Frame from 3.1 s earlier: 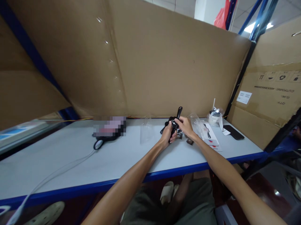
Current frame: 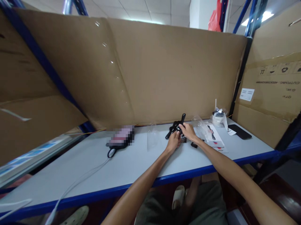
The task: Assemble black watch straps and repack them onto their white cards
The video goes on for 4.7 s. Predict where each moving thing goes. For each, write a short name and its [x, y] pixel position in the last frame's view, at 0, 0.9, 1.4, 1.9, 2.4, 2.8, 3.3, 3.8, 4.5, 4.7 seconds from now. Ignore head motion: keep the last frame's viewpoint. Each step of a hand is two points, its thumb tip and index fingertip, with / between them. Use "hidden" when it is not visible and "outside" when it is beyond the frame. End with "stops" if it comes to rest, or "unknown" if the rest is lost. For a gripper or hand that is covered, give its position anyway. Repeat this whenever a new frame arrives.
black watch strap: [181, 128] [165, 131] [164, 133] [165, 128] [172, 122] [187, 125] [184, 130] [180, 128] stops
right hand: [179, 125]/[180, 130] [176, 127]/[177, 130] [178, 127]/[177, 130] [175, 127]/[177, 134] [176, 125]/[175, 127] [195, 124]/[194, 126] [192, 129]/[193, 128] unknown

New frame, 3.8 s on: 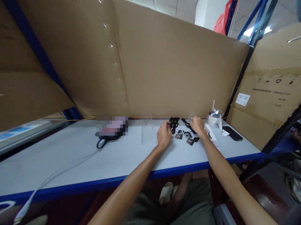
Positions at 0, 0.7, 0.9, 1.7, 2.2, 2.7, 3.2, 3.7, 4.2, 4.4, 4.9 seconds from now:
small square metal plate: hidden hidden hidden hidden hidden [187, 135] [184, 133] [178, 122] stops
left hand: [168, 128]/[172, 124] [170, 133]/[169, 130] [170, 134]/[168, 133] [170, 126]/[169, 126] stops

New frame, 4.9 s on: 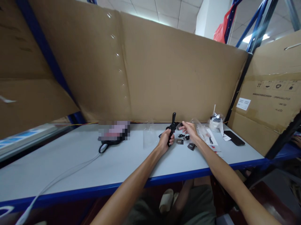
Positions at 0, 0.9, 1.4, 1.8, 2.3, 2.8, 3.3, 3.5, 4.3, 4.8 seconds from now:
small square metal plate: [180, 126] [177, 129] [174, 129] stops
right hand: [181, 123]/[181, 126] [177, 129]/[181, 128] [177, 128]/[180, 130] [177, 129]/[178, 130] [177, 129]/[178, 130] [183, 130]/[182, 130] [184, 140]/[181, 140] [185, 137]/[183, 140] [178, 135]/[184, 134] [180, 139]/[183, 137]

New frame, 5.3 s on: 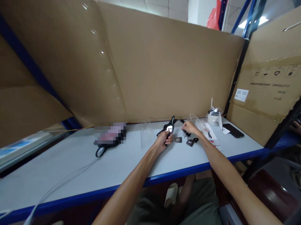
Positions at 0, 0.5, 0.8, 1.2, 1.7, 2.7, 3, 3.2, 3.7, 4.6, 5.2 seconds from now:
small black clasp piece: [183, 129] [177, 124] [175, 128] [174, 131] [173, 129] [174, 127] [174, 127] [173, 127] [173, 127] [174, 129] [173, 132]
left hand: [170, 130]/[171, 132] [173, 132]/[172, 134] [171, 128]/[173, 134] [172, 128]/[174, 135] [176, 129]/[174, 134] [176, 126]/[174, 132] [176, 127]/[174, 133] [175, 126]/[173, 132] [174, 126]/[172, 132] [176, 129]/[173, 134] [177, 129]/[173, 134]
right hand: [181, 129]/[183, 130] [176, 123]/[179, 123] [175, 126]/[176, 124] [173, 129]/[174, 128] [174, 127]/[177, 124] [173, 124]/[175, 127] [172, 123]/[175, 128] [181, 116]/[180, 122] [184, 135]/[183, 135] [179, 121]/[178, 121] [173, 127]/[173, 128]

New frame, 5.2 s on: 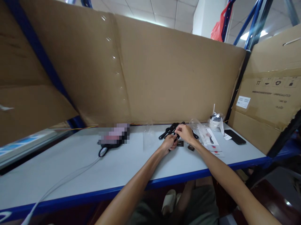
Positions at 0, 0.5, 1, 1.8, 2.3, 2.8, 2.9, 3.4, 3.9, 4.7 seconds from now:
left hand: [180, 133]/[175, 138] [180, 134]/[175, 140] [179, 135]/[176, 137] [176, 136]/[174, 136] [178, 137]/[176, 136] [177, 137]/[176, 136] [177, 137]/[176, 136] [178, 137]/[179, 133] [178, 137]/[178, 132] [176, 135]/[178, 135]

